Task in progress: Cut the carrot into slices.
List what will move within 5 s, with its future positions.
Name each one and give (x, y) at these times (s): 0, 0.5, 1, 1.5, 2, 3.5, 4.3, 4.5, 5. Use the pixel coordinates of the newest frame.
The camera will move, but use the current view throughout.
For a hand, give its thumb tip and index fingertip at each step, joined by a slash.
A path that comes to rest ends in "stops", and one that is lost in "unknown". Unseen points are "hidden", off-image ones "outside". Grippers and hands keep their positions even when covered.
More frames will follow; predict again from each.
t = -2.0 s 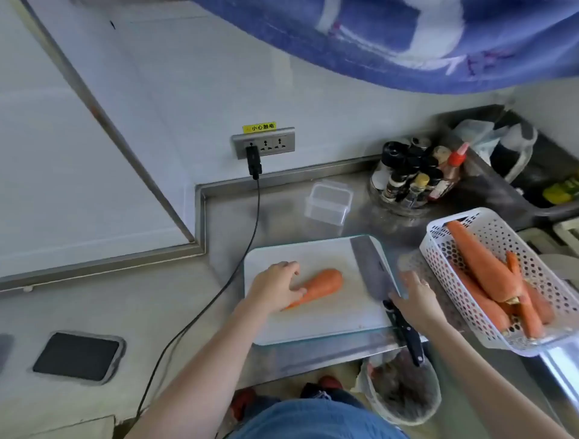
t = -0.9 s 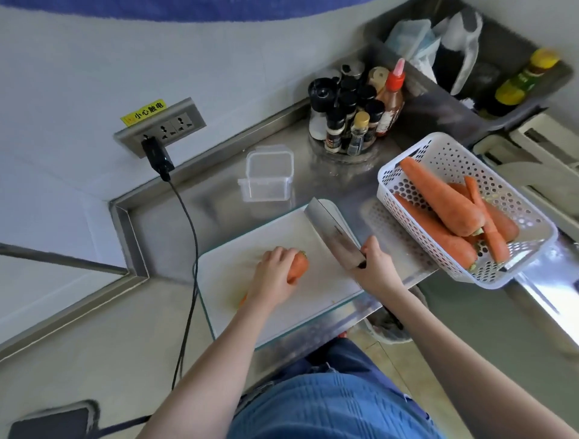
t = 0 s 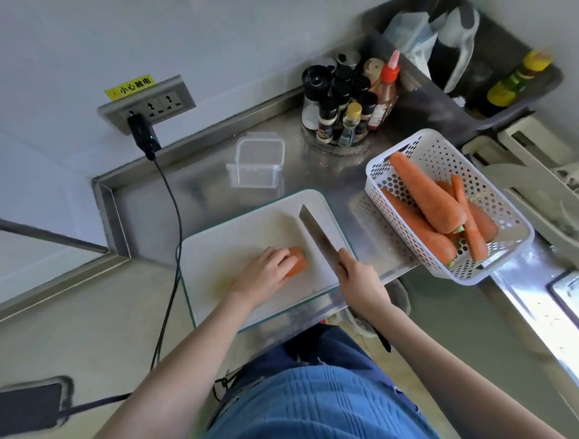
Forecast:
black-handled kitchen knife: (324, 243) (313, 247) (307, 246) (303, 244) (318, 245) (292, 235) (277, 239) stops
carrot: (282, 268) (295, 268) (301, 265) (298, 265) (298, 260) (269, 260) stops
left hand: (283, 282)/(292, 260) (303, 267)/(308, 256) (309, 261)/(309, 258) (303, 270)/(307, 254) (310, 247)/(310, 235) (274, 272)/(279, 249) (276, 255)/(278, 250) stops
right hand: (339, 262)/(344, 269) (328, 273)/(333, 270) (331, 281)/(332, 274) (339, 284)/(326, 262) (354, 268)/(336, 241) (306, 261)/(309, 253) (296, 262)/(303, 258) (296, 262)/(304, 261) (300, 272)/(302, 262)

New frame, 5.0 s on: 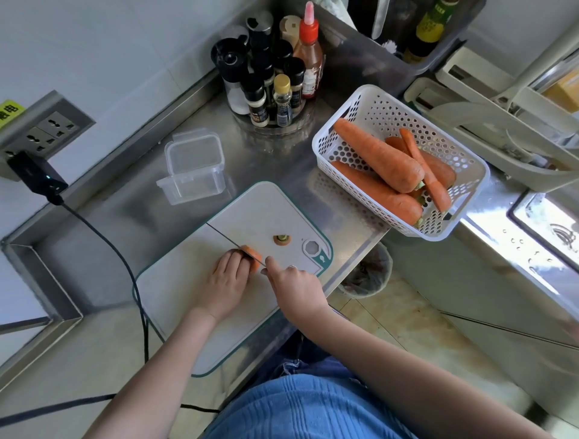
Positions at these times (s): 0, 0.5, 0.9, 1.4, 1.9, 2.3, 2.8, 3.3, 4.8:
carrot: (241, 269) (241, 267) (241, 266) (238, 264) (237, 270) (235, 272) (235, 271) (234, 271) (231, 276)
right hand: (275, 274)/(274, 263) (274, 270)/(272, 258) (269, 265)/(270, 258) (276, 264)/(266, 253) (288, 268)/(261, 237) (272, 271)/(261, 252) (275, 275)/(267, 260) (274, 271)/(269, 261) (260, 273)/(264, 260)

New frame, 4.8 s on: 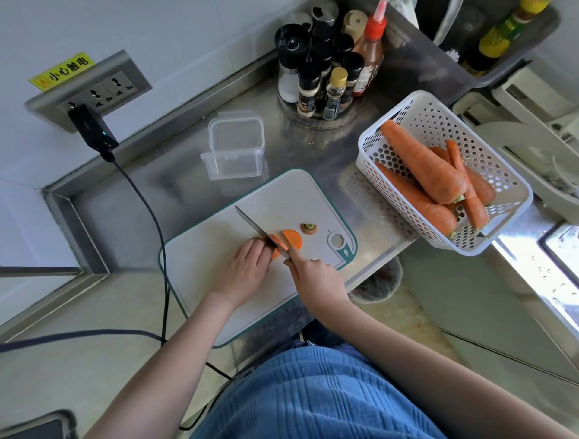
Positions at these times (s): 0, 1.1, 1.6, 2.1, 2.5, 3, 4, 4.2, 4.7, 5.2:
left hand: (265, 256)/(266, 249) (267, 259)/(267, 249) (264, 258)/(270, 243) (267, 254)/(267, 246) (251, 221)/(256, 235) (256, 215)/(253, 237) (261, 266)/(262, 255) (263, 257)/(264, 249) stops
right hand: (288, 260)/(291, 247) (295, 266)/(295, 256) (291, 260)/(292, 255) (298, 263)/(292, 251) (299, 263)/(293, 246) (295, 258)/(291, 253) (285, 253)/(293, 255) (282, 259)/(291, 258) stops

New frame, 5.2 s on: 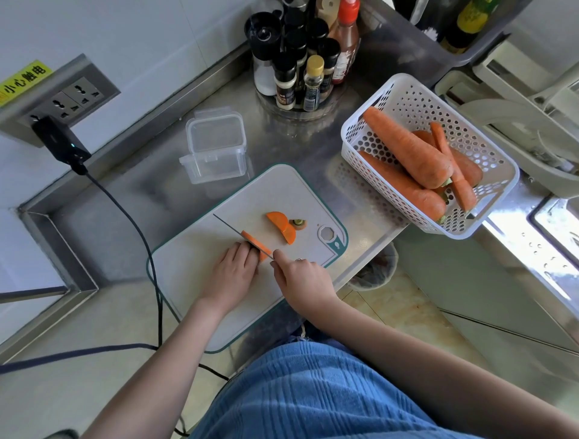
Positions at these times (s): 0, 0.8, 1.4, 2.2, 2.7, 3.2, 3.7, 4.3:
black-handled kitchen knife: (247, 238) (250, 237) (249, 238) (249, 238) (274, 227) (267, 241) (280, 244) (269, 228)
left hand: (254, 259)/(253, 249) (254, 262)/(255, 248) (259, 258)/(255, 249) (230, 216)/(230, 230) (254, 247)/(245, 253) (267, 245)/(263, 238) (261, 230)/(255, 232) (237, 234)/(232, 235)
right hand: (275, 260)/(280, 258) (274, 261)/(282, 259) (271, 259)/(281, 259) (278, 258)/(277, 258) (287, 242)/(290, 238) (283, 256)/(288, 227) (292, 268)/(305, 236) (293, 249)/(299, 237)

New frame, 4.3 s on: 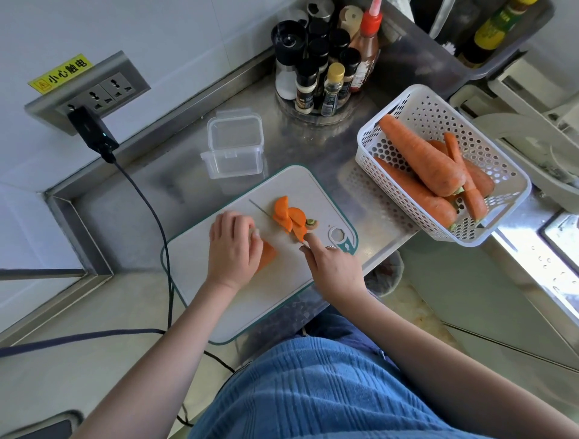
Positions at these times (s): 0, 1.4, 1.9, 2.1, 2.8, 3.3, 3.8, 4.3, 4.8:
black-handled kitchen knife: (282, 225) (260, 238) (255, 236) (259, 230) (258, 238) (256, 239) (255, 240) (254, 239) (260, 238)
left hand: (252, 228)/(248, 229) (261, 260)/(260, 249) (257, 259)/(261, 247) (259, 259)/(260, 249) (260, 259)/(258, 253) (261, 259)/(258, 254) (261, 260)/(259, 253) (254, 259)/(260, 250) (259, 257)/(258, 250)
right hand: (304, 247)/(311, 235) (284, 264)/(288, 257) (289, 260)/(280, 249) (284, 253)/(283, 248) (279, 260)/(285, 255) (278, 262)/(284, 256) (283, 263)/(286, 256) (286, 264)/(280, 255) (288, 256)/(278, 238)

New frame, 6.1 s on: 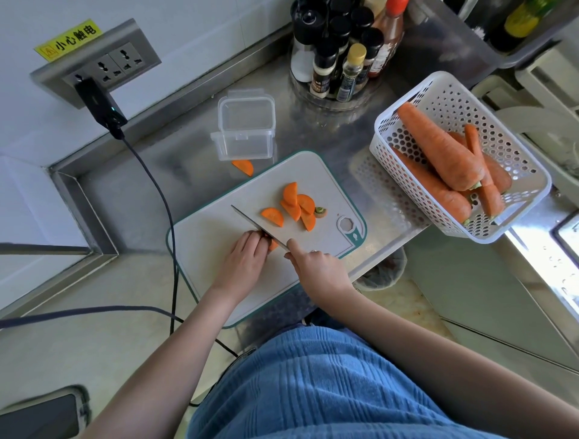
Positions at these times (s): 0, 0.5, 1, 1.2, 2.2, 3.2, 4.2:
right hand: (289, 254)/(293, 245) (296, 256)/(284, 244) (295, 247)/(285, 223) (291, 248)/(287, 230) (282, 254)/(286, 250) (286, 253)/(280, 230) (288, 265)/(285, 255)

